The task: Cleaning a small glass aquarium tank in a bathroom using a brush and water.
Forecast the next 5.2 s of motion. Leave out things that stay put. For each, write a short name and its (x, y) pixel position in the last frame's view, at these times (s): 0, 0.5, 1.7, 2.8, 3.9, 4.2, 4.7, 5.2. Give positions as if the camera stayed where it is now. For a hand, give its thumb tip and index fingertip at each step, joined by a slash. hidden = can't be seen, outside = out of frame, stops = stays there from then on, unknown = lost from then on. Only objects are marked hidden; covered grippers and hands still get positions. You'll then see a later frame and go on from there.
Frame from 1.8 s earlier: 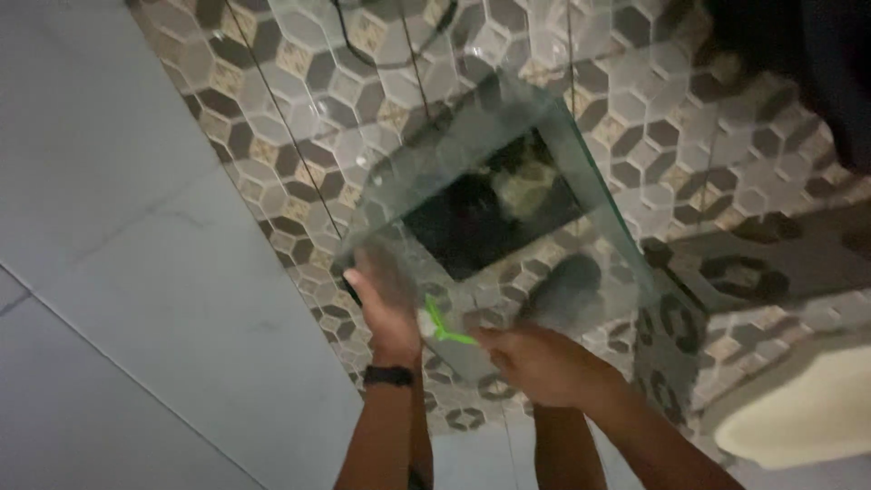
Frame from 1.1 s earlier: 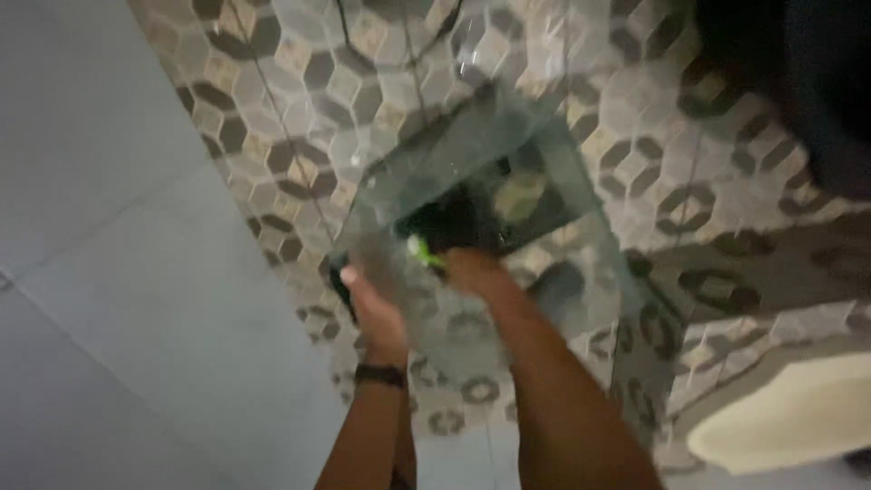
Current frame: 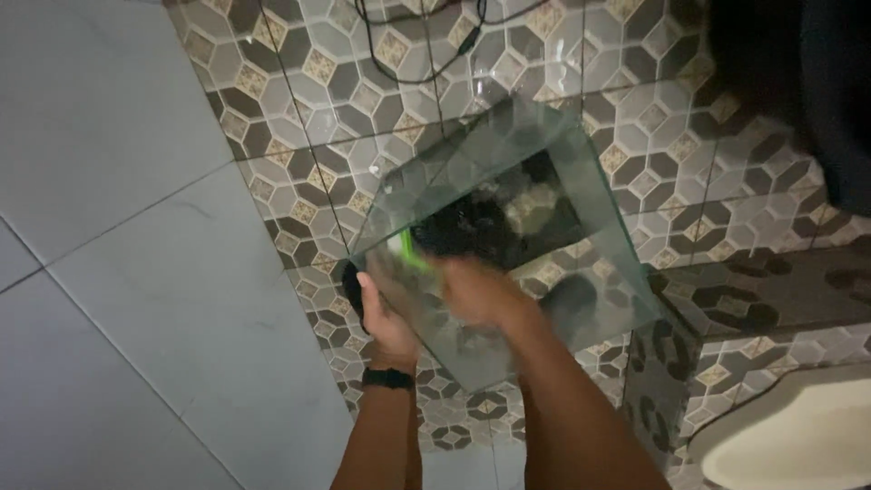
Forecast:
green scrub brush with white bristles: (410, 255) (383, 277) (455, 296) (432, 305) (427, 288) (430, 310) (419, 289) (394, 242)
left hand: (359, 277)/(388, 248) (350, 279)/(379, 251) (364, 272)/(382, 279) (363, 274)/(376, 255) stops
right hand: (451, 292)/(423, 255) (436, 328)/(435, 316) (471, 303)/(471, 293) (481, 346)/(451, 308) (468, 331)/(450, 304) (485, 362)/(449, 320) (470, 340)/(434, 297) (438, 296)/(405, 252)

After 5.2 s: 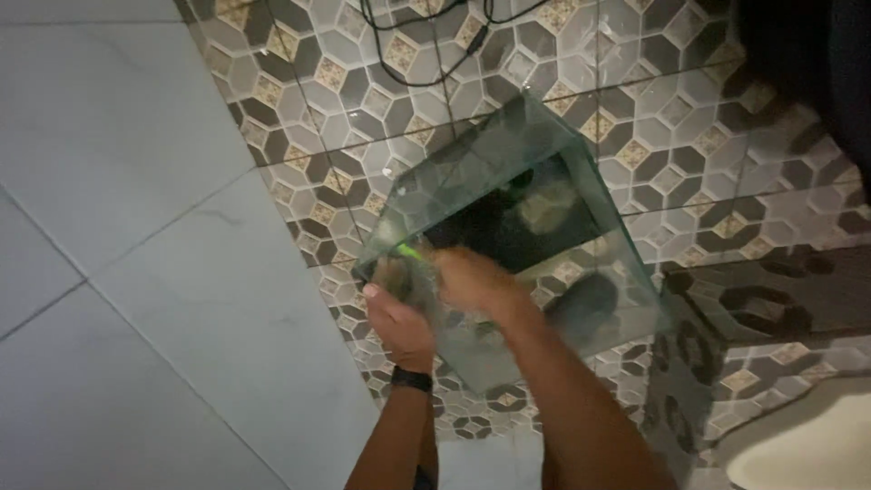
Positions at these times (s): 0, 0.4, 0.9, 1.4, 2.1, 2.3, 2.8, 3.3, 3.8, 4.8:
small glass aquarium tank: (510, 245) (508, 243) (496, 246) (499, 255) (539, 251) (546, 253) (545, 270) (550, 258) stops
green scrub brush with white bristles: (404, 249) (431, 261) (542, 322) (570, 267) (567, 302) (552, 321) (538, 338) (489, 245) (476, 269) (447, 258)
left hand: (373, 282)/(388, 258) (369, 283)/(384, 256) (394, 296)/(395, 288) (464, 366)/(445, 346) (414, 329)/(409, 269) (416, 285)/(432, 235) (441, 276)/(402, 242) (411, 277)/(404, 253) (407, 276)/(400, 254) (397, 287)/(405, 251)
right hand: (447, 302)/(416, 259) (470, 313)/(470, 305) (600, 378)/(592, 365) (647, 306)/(628, 273) (603, 351)/(603, 335) (563, 381)/(564, 360) (551, 386)/(557, 359) (521, 276)/(523, 264) (507, 301)/(502, 283) (477, 285)/(474, 282)

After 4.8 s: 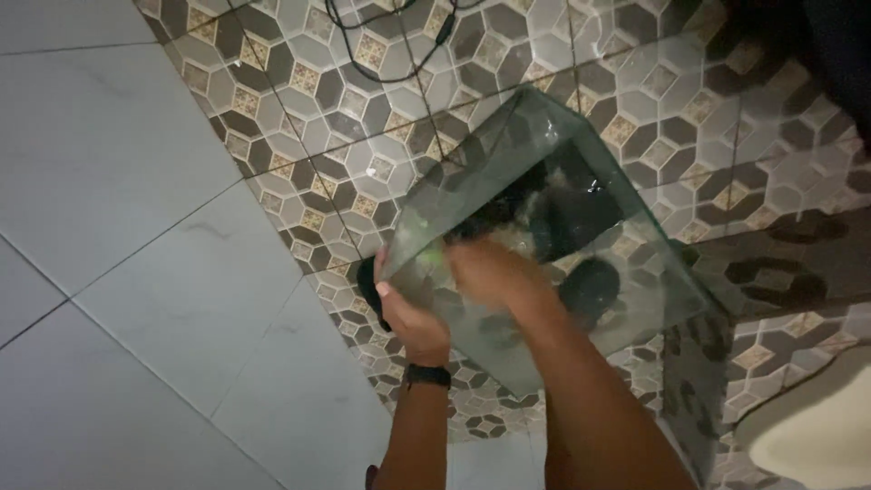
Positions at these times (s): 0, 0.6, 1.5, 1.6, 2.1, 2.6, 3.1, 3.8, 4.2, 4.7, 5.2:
green scrub brush with white bristles: (431, 253) (413, 286) (419, 222) (420, 220) (441, 256) (479, 283) (458, 249) (491, 279) (490, 279) (486, 277) (449, 237)
left hand: (377, 285)/(386, 248) (391, 283)/(385, 252) (379, 283)/(384, 246) (376, 283)/(382, 245) (383, 288)/(389, 250) (385, 285)/(387, 252) (386, 278)/(387, 249) (386, 284)/(392, 249) (381, 281)/(385, 253) (405, 279)/(373, 259) (395, 282)/(392, 255)
right hand: (464, 278)/(462, 276) (449, 324)/(443, 301) (444, 243)/(452, 246) (440, 237)/(443, 225) (461, 271)/(477, 277) (507, 294)/(514, 299) (490, 274)/(503, 281) (519, 287)/(513, 287) (516, 288)/(527, 294) (505, 282)/(523, 290) (474, 243)/(483, 248)

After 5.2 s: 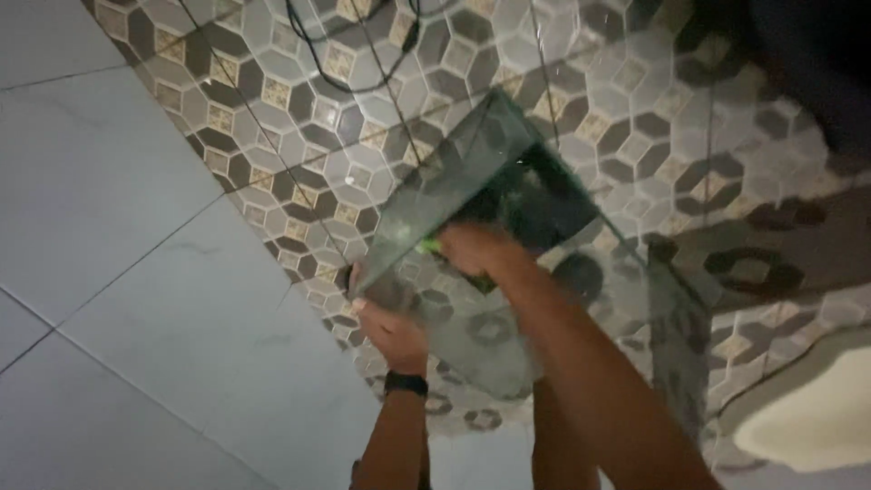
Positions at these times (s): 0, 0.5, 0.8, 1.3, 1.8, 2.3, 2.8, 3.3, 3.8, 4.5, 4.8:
small glass aquarium tank: (508, 246) (500, 249) (495, 245) (490, 246) (485, 248) (507, 235) (504, 244) (505, 243) stops
green scrub brush with white bristles: (425, 245) (483, 329) (479, 308) (481, 329) (479, 335) (469, 337) (436, 291) (418, 289) (398, 303) (392, 261) (442, 341)
left hand: (366, 298)/(365, 269) (350, 298)/(353, 263) (350, 301)/(354, 264) (351, 293)/(353, 260) (350, 295)/(351, 263) (408, 329)/(444, 306) (405, 337)/(450, 310) (406, 332)/(451, 314) (412, 331)/(452, 315) (419, 337)/(447, 321) (411, 337)/(434, 325)
right hand: (449, 250)/(459, 253) (515, 357)/(517, 356) (514, 366)/(517, 363) (520, 380)/(511, 367) (514, 373)/(513, 365) (506, 367)/(501, 355) (479, 331)/(486, 327) (465, 329)/(466, 321) (440, 341)/(431, 315) (421, 296)/(418, 279) (499, 384)/(471, 336)

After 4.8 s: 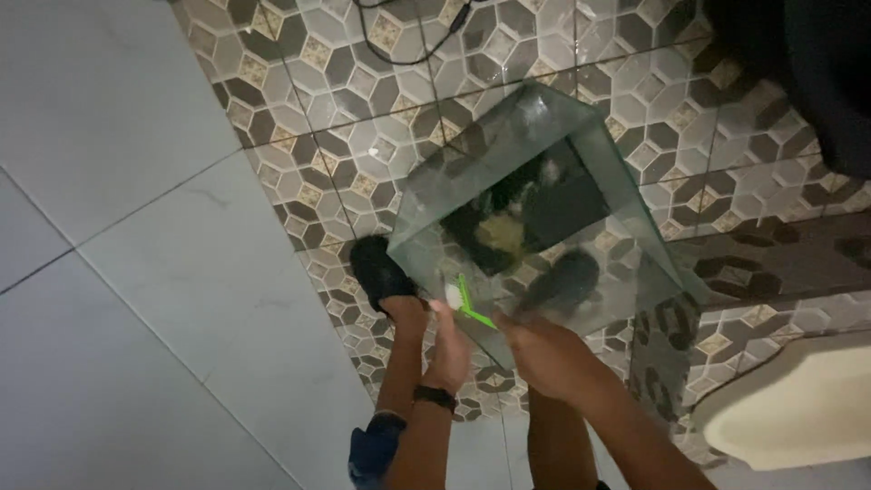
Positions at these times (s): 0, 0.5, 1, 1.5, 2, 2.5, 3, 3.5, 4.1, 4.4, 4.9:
small glass aquarium tank: (535, 226) (524, 231) (527, 225) (523, 225) (517, 231) (531, 229) (528, 231) (521, 228) (537, 213) (533, 214) (526, 218)
green scrub brush with white bristles: (467, 308) (485, 341) (490, 275) (533, 343) (587, 229) (569, 262) (521, 303) (518, 166) (444, 236) (437, 238) (467, 246)
left hand: (433, 304)/(447, 301) (426, 303)/(460, 305) (434, 305)/(442, 306) (456, 311)/(443, 296) (465, 311)/(440, 318) (445, 255)/(432, 216) (427, 204)/(445, 160) (393, 267)/(392, 262) (396, 269)/(407, 266) stops
right hand: (522, 352)/(495, 306) (543, 382)/(516, 349) (512, 296)/(516, 293) (596, 361)/(589, 356) (661, 270)/(644, 242) (597, 320)/(602, 290) (536, 341)/(538, 335) (524, 211)/(535, 179) (481, 253)/(473, 242) (470, 253)/(463, 246) (496, 267)/(494, 258)

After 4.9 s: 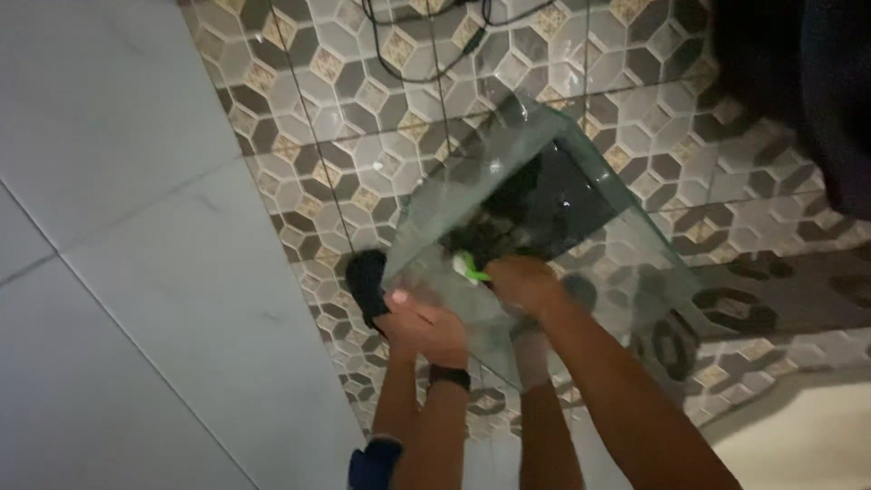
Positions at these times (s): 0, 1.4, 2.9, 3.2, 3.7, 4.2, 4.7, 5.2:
green scrub brush with white bristles: (471, 271) (428, 280) (412, 254) (424, 315) (457, 324) (486, 333) (509, 335) (500, 311)
left hand: (400, 292)/(413, 293) (390, 287)/(402, 275) (365, 267)/(401, 263) (372, 287)/(416, 272) (375, 283)/(404, 272) (371, 281)/(399, 282) (379, 276)/(392, 287) (376, 276)/(392, 267)
right hand: (501, 293)/(498, 283) (486, 326)/(488, 316) (445, 264)/(450, 251) (469, 334)/(459, 317) (499, 350)/(492, 338) (526, 366)/(523, 356) (562, 409)/(563, 400) (562, 376)/(551, 365)

